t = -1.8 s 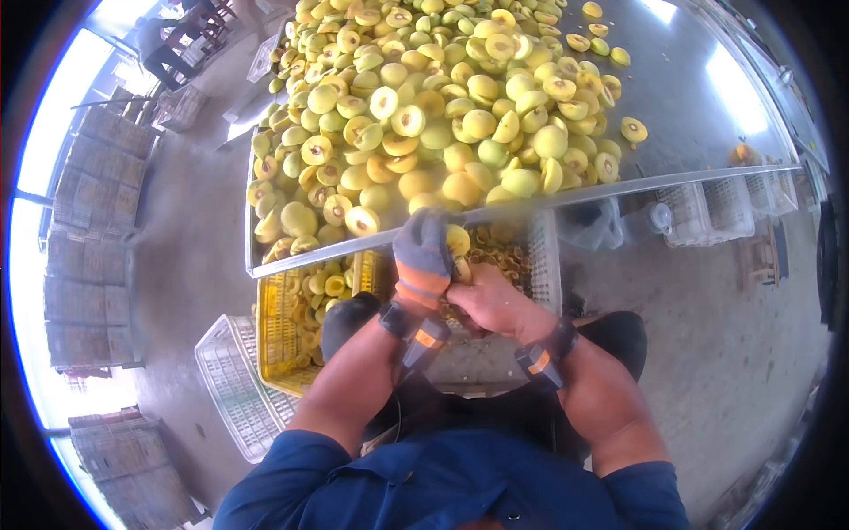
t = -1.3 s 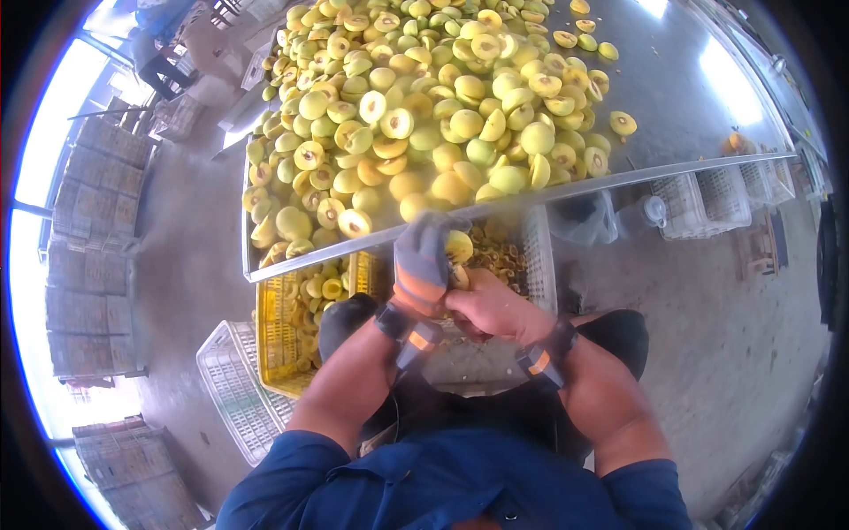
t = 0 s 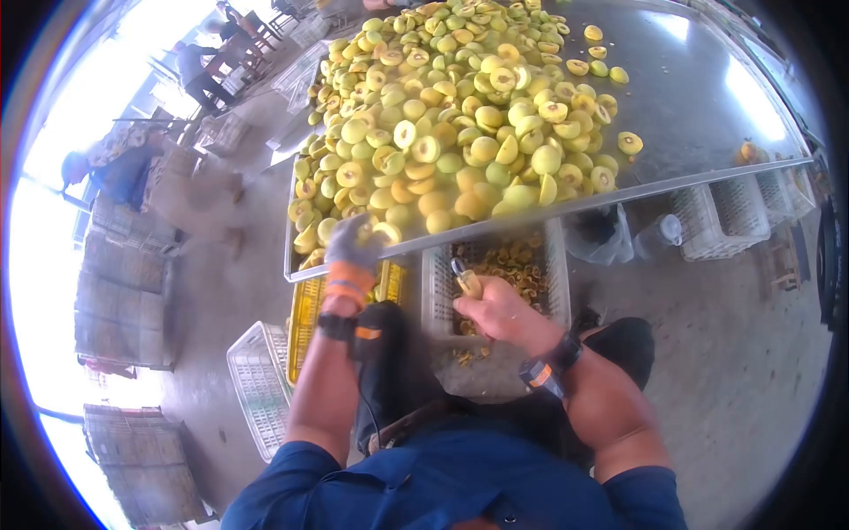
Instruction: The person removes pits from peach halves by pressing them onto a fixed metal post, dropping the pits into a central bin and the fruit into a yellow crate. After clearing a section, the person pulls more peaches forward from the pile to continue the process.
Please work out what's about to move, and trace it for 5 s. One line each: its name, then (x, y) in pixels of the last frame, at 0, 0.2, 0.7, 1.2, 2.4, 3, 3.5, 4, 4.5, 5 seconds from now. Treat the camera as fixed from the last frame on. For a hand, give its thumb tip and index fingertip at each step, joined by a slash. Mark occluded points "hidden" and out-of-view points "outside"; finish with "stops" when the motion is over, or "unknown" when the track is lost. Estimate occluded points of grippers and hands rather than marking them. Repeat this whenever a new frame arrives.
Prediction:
wooden-handled pitting knife: (467, 281) (476, 271) (489, 245) (486, 255) (481, 266) (482, 262) (478, 268) (472, 274) (470, 278) (457, 293)
yellow peach half: (471, 205) (481, 194) (461, 217) (467, 232) (464, 252) (463, 251) (466, 250) (458, 252) (466, 254) (458, 260)
left hand: (380, 236)/(367, 216) (472, 212)/(471, 180) (455, 224)/(456, 200) (467, 241)/(468, 217) (456, 236)/(464, 225) (464, 241)/(463, 223) (462, 238)/(469, 227) (454, 239)/(450, 221) (472, 246)/(467, 233) (432, 224)/(453, 230)
right hand: (459, 301)/(460, 309) (465, 292)/(464, 296) (472, 265)/(481, 275) (473, 278)/(478, 288) (469, 285)/(475, 280) (476, 279)/(483, 271) (468, 287)/(461, 280) (463, 296)/(462, 305) (459, 303)/(472, 310) (449, 320)/(461, 328)

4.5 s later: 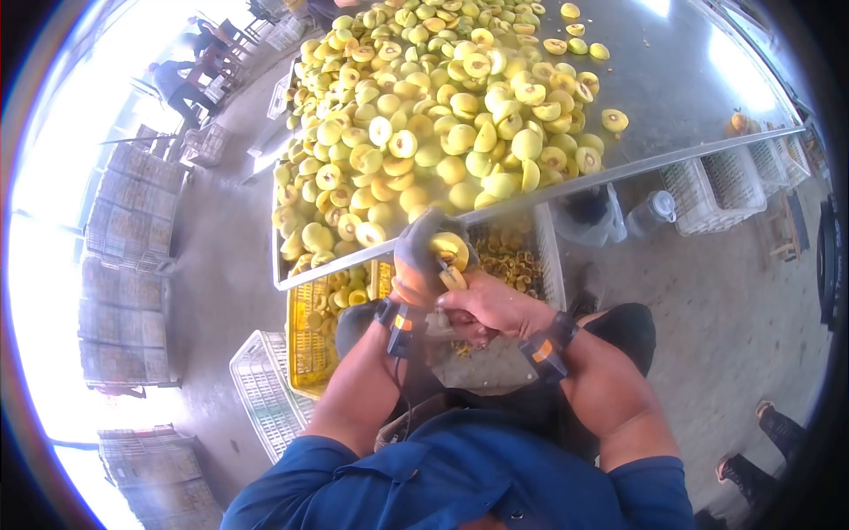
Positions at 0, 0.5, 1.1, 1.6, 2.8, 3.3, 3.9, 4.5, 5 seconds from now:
wooden-handled pitting knife: (452, 276) (440, 293) (465, 284) (452, 280) (456, 264) (449, 274) (463, 280) (455, 266) (462, 251)
yellow peach half: (450, 249) (439, 260) (337, 289) hidden hidden hidden hidden hidden hidden
yellow peach half: (421, 216) (421, 216) (421, 216) (421, 216) (446, 241) (446, 248) (321, 288) hidden hidden
yellow peach half: (415, 199) (415, 199) (415, 199) (415, 199) (415, 199) (415, 199) (415, 199) (426, 189) (440, 224)
left hand: (455, 241)/(449, 228) (410, 223)/(432, 227) (322, 271)/(321, 261) (386, 222)/(373, 214) (436, 234)/(442, 223) (442, 243)/(448, 227) (309, 269)/(312, 263) (424, 212)/(429, 182) (427, 228)/(444, 201)
right hand: (443, 303)/(457, 309) (433, 321)/(446, 328) (455, 303)/(466, 311) (442, 298)/(451, 295) (444, 285)/(445, 298) (440, 300)/(459, 308) (454, 302)/(468, 315) (449, 286)/(449, 293) (452, 273)/(452, 281)

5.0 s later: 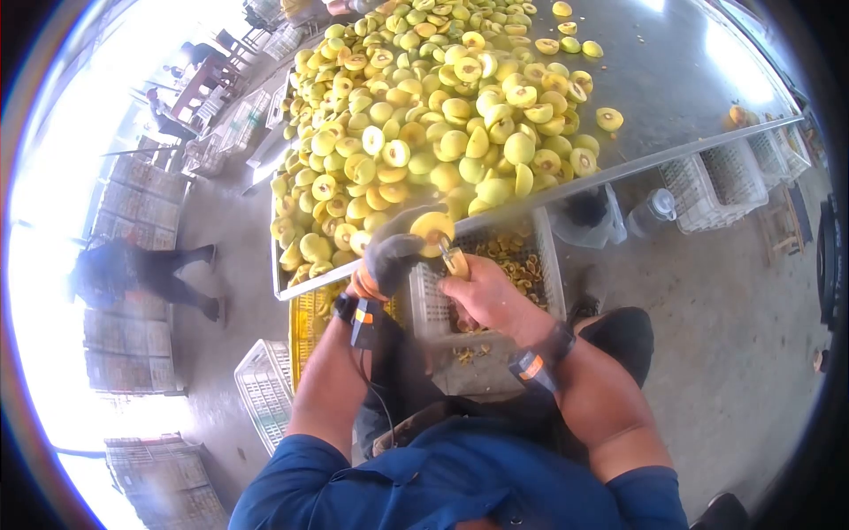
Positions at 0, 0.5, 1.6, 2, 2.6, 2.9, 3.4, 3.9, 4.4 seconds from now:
wooden-handled pitting knife: (454, 260) (457, 258) (454, 276) (454, 271) (455, 269) (454, 265) (442, 287) (434, 312) (425, 317)
yellow peach half: (431, 233) (436, 239) (422, 252) (436, 252) (440, 251) (442, 246) (444, 260) (445, 273) (433, 254)
left hand: (417, 239)/(435, 209) (422, 246)/(438, 220) (428, 252)/(426, 229) (420, 248)/(433, 225) (426, 255)/(433, 236) (443, 249)/(438, 228) (449, 251)/(447, 240) (438, 269)/(436, 259) (422, 257)/(415, 242)
right hand: (443, 282)/(444, 290) (446, 279)/(446, 280) (444, 298)/(446, 304) (442, 294)/(442, 300) (442, 294)/(444, 299) (450, 279)/(452, 277) (436, 313)/(451, 324) (433, 343)/(448, 346) (424, 347)/(440, 352)

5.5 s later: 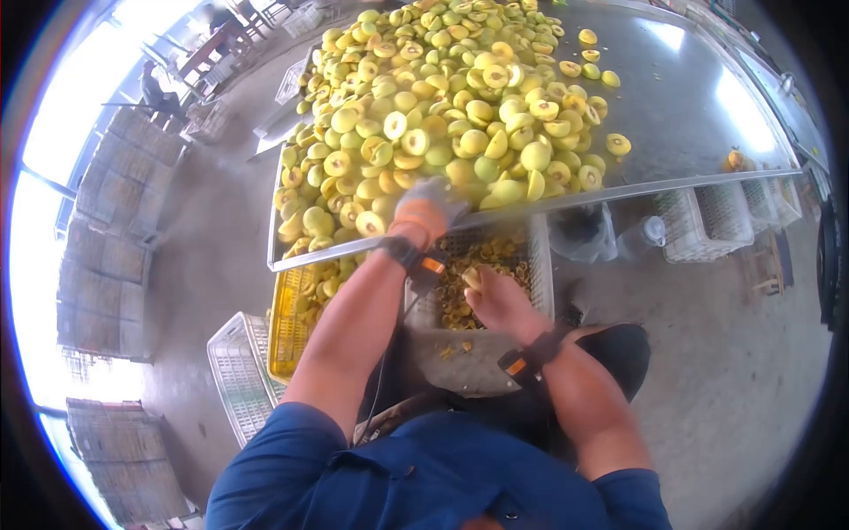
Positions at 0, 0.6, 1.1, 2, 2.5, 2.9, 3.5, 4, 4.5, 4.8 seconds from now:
wooden-handled pitting knife: (471, 278) (473, 246) (472, 251) (466, 271) (470, 281) (464, 281) (471, 250) (483, 246) stops
yellow peach half: (452, 201) (445, 221) (450, 231) (456, 248) (413, 248) hidden hidden hidden hidden hidden
yellow-green peach half: hidden hidden hidden hidden hidden hidden (453, 169) (469, 218) (473, 222) (472, 226)
left hand: (459, 204)/(442, 187) (428, 235)/(445, 200) (435, 228)/(452, 208) (452, 235)/(456, 218) (406, 241)/(418, 222) (363, 210)/(352, 190) (456, 178)/(457, 161) (467, 223)/(469, 201) (464, 224)/(472, 204) (476, 236)/(470, 209)
right hand: (471, 290)/(481, 280) (463, 264)/(461, 266) (466, 272)/(465, 271) (457, 291)/(465, 302) (463, 303)/(474, 314) (456, 298)/(459, 304) (460, 265)/(461, 271) (471, 260)/(467, 266) (467, 265)/(472, 274) (468, 266)/(467, 276)

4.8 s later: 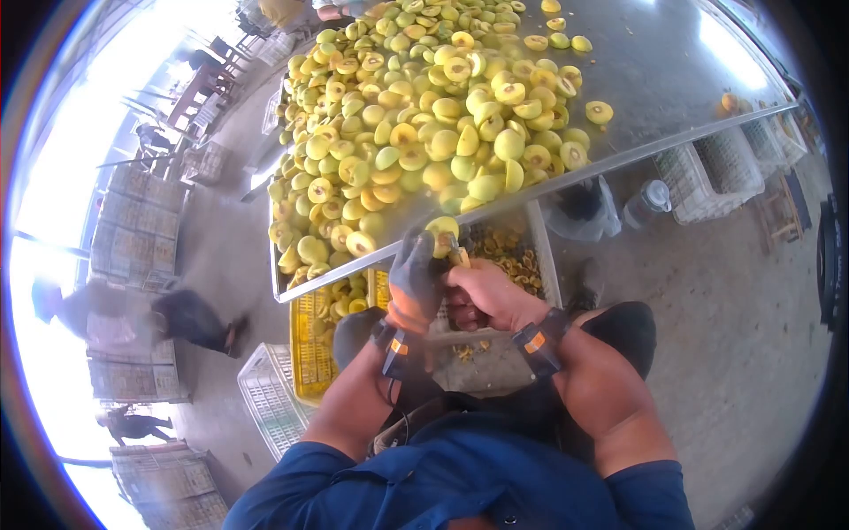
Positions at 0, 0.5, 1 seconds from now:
wooden-handled pitting knife: (459, 257) (455, 258) (449, 271)
left hand: (446, 246)/(438, 219) (428, 239)/(436, 220) (442, 248)/(430, 223)
right hand: (447, 276)/(448, 286) (443, 278)/(444, 289) (445, 294)/(443, 301)

